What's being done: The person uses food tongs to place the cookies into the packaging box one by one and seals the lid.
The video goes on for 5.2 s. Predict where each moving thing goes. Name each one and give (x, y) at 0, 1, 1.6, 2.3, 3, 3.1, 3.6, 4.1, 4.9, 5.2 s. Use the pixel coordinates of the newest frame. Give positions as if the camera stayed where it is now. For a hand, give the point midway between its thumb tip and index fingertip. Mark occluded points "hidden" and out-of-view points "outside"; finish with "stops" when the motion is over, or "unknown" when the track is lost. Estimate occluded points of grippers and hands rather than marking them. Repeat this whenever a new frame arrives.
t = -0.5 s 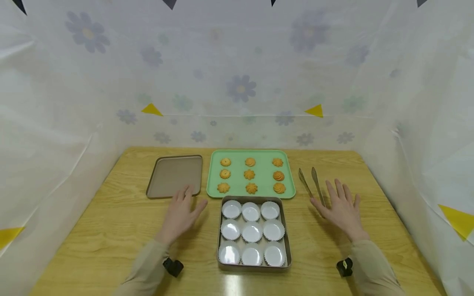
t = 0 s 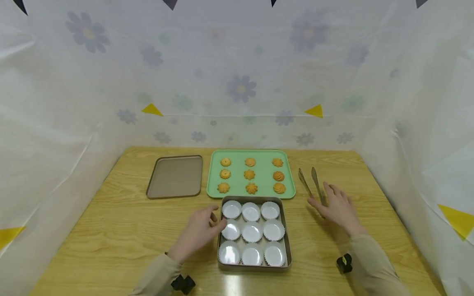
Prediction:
metal food tongs: (314, 189) (314, 189) (314, 189) (313, 187) (310, 184) (308, 186) (301, 190) (298, 190) stops
right hand: (319, 190) (315, 191) (313, 195) (315, 195) (316, 190) (314, 191) (307, 194) (304, 195) stops

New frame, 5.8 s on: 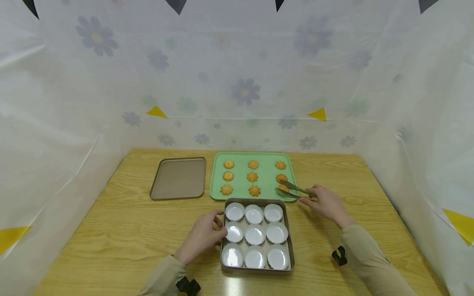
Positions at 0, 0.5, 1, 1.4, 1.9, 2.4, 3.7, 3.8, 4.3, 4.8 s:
metal food tongs: (298, 193) (297, 190) (287, 187) (277, 189) (266, 198) (258, 204) (250, 208) stops
round scalloped cookie: (283, 190) (281, 186) (271, 184) (261, 188) (249, 198) (241, 204) (235, 211) stops
right hand: (305, 196) (304, 194) (296, 193) (286, 195) (274, 202) (266, 206) (257, 211) (257, 211) (257, 212) (261, 210)

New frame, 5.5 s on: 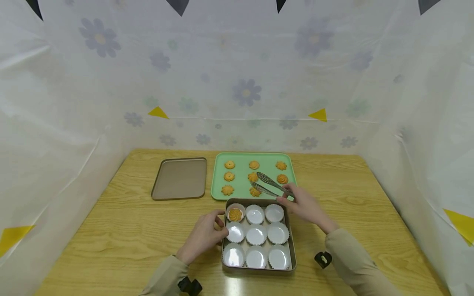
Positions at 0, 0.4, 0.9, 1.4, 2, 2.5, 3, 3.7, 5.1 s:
metal food tongs: (273, 187) (293, 182) (296, 183) (294, 183) (294, 182) (293, 182) (294, 182) (294, 183) (281, 196)
round swirl cookie: (282, 179) (282, 179) (282, 179) (282, 179) (283, 178) (283, 178) (284, 178) (283, 178) (266, 192)
right hand: (282, 195) (299, 190) (302, 194) (301, 192) (300, 192) (300, 191) (300, 192) (301, 193) (292, 210)

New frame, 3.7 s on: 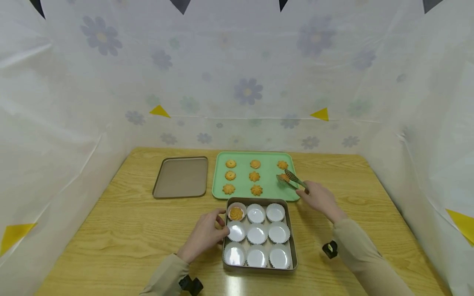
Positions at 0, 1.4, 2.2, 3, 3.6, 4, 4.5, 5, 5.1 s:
metal food tongs: (295, 183) (282, 196) (274, 212) (271, 212) (271, 212) (270, 212) (271, 210) (283, 188) (290, 182)
round swirl cookie: (284, 178) (267, 192) (257, 210) (255, 212) stops
right hand: (302, 193) (293, 209) (284, 221) (282, 219) (280, 217) (281, 218) (279, 217) (289, 194) (294, 188)

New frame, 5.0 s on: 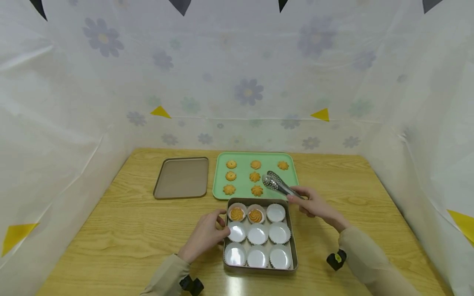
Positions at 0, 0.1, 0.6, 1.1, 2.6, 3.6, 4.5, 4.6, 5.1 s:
metal food tongs: (284, 188) (291, 183) (297, 173) (294, 171) (294, 171) (294, 175) (295, 188) (295, 190) (294, 201)
flower-shaped cookie: (283, 165) (283, 165) (283, 165) (283, 165) (284, 165) (284, 169) (277, 181) (277, 185) (276, 200)
right hand: (289, 194) (294, 189) (301, 183) (298, 178) (296, 179) (300, 183) (302, 197) (303, 199) (304, 204)

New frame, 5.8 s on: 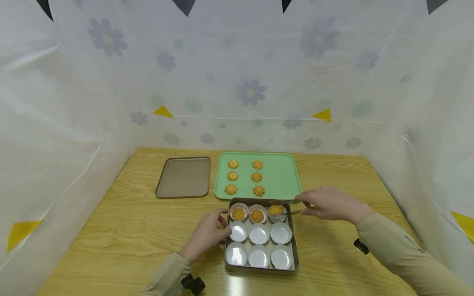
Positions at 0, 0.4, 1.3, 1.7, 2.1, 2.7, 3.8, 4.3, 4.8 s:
metal food tongs: (293, 208) (293, 209) (292, 209) (292, 209) (290, 209) (290, 205) (300, 185) (291, 186) (283, 191)
right hand: (302, 212) (304, 213) (301, 212) (300, 212) (300, 213) (297, 207) (304, 192) (294, 192) (284, 194)

